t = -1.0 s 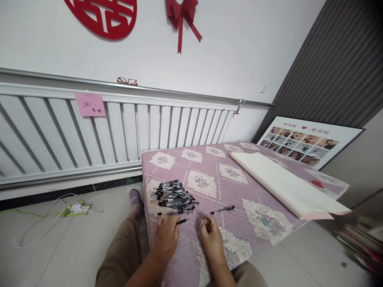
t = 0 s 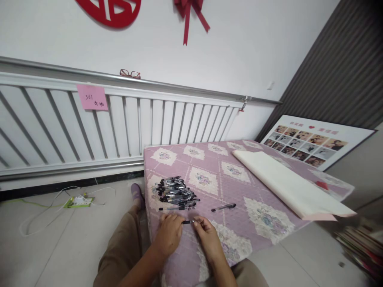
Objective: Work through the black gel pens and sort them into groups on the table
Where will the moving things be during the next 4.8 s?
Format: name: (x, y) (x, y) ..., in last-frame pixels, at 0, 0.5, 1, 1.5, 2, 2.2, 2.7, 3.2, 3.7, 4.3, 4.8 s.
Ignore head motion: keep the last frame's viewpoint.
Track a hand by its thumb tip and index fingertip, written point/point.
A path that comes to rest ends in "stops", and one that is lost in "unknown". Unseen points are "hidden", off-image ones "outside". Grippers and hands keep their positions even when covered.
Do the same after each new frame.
right hand: (194, 221)/(193, 219) (193, 223)/(192, 221) (192, 223)/(191, 223) (191, 224)/(190, 224) (191, 223)/(190, 224) (191, 224)/(189, 223) (191, 225)/(190, 220) (192, 222)/(190, 227) (192, 221)/(190, 222) (191, 222)/(190, 226) (191, 222)/(189, 222)

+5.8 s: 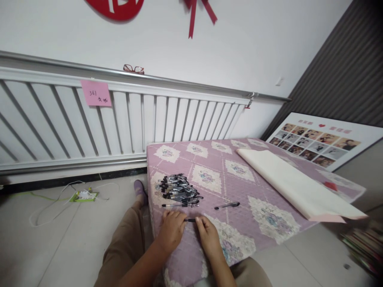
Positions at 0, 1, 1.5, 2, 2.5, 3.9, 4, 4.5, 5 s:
black gel pen: (183, 220) (183, 219) (181, 210) (180, 211) (182, 214) (212, 220) (222, 220) (230, 212) (232, 211)
clear and black pen cap: hidden hidden hidden (203, 204) (205, 219) hidden hidden hidden hidden
left hand: (183, 220)/(188, 219) (183, 219)/(187, 221) (177, 214)/(182, 209) (177, 214)/(182, 212) (177, 214)/(184, 213) (179, 218)/(183, 215) stops
right hand: (196, 217)/(196, 226) (196, 217)/(196, 223) (197, 203)/(194, 197) (201, 205)/(200, 202) (200, 216)/(200, 214) (223, 222)/(215, 219) (235, 223)/(226, 220) (242, 215)/(233, 211) (242, 215)/(242, 205)

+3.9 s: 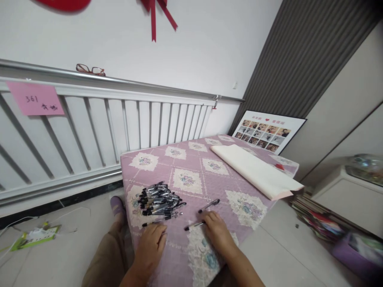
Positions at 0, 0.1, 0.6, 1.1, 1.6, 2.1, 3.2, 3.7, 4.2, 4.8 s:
black gel pen: (196, 225) (206, 221) (212, 211) stops
black gel pen: (156, 222) (156, 222) (156, 222) (156, 222) (156, 222) (156, 222) (158, 219) (158, 223) (160, 225) (162, 225)
left hand: (163, 233)/(167, 229) (163, 233)/(167, 230) (164, 232)/(167, 230) (166, 233)/(166, 231) (166, 233)/(165, 230) (166, 233)/(165, 230) (157, 228)/(159, 217) (158, 227)/(161, 219) (160, 227)/(163, 225) (162, 227)/(165, 226)
right hand: (206, 224)/(200, 222) (217, 221)/(210, 220) (222, 210)/(214, 208) (223, 211)/(221, 201) (217, 209)/(218, 196) (223, 209)/(221, 200) (186, 211)/(184, 211) (177, 216)/(176, 216) (180, 217)/(178, 217) (183, 222)/(179, 223)

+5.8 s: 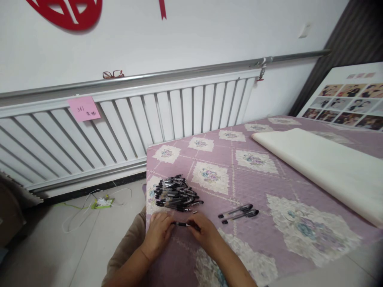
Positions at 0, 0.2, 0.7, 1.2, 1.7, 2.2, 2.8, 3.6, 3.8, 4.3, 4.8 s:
right hand: (190, 227)/(186, 225) (191, 227)/(186, 223) (189, 225)/(187, 222) (188, 225)/(188, 224) (188, 226)/(188, 224) (189, 224)/(188, 221) (199, 208)/(196, 204) (203, 225)/(196, 220) (199, 225)/(191, 220) (187, 227)/(183, 224) (185, 228)/(184, 227)

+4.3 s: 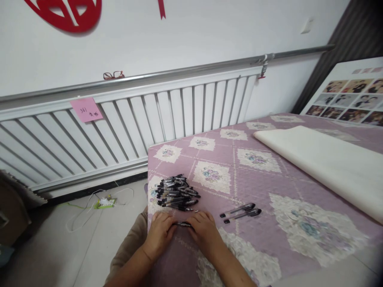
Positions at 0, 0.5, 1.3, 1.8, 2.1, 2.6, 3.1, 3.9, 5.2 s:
black gel pen: (177, 223) (179, 228) (228, 227) (245, 228) (248, 226) (251, 226) (249, 227) (251, 226) (250, 224)
left hand: (175, 225)/(179, 224) (175, 231)/(181, 226) (175, 229)/(176, 224) (176, 229)/(177, 225) (176, 228)/(177, 224) (175, 228)/(177, 224) (175, 228)/(177, 224) (175, 225)/(176, 219) (174, 224)/(177, 211)
right hand: (189, 226)/(185, 223) (186, 227)/(185, 226) (249, 230)/(238, 225) (269, 232)/(254, 224) (265, 229)/(256, 219) (245, 231)/(237, 224) (246, 232)/(238, 227) (239, 224)/(234, 222) (203, 219)/(199, 220)

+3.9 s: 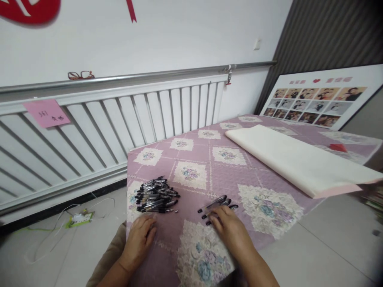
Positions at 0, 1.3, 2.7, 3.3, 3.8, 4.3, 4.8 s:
black gel pen: hidden (155, 217) (154, 225) stops
left hand: (155, 228)/(156, 221) (154, 227)/(157, 212) (155, 227)/(157, 227) stops
right hand: (212, 215)/(208, 213) (182, 216)/(178, 218) (174, 223)/(170, 223) (170, 226)/(166, 227) stops

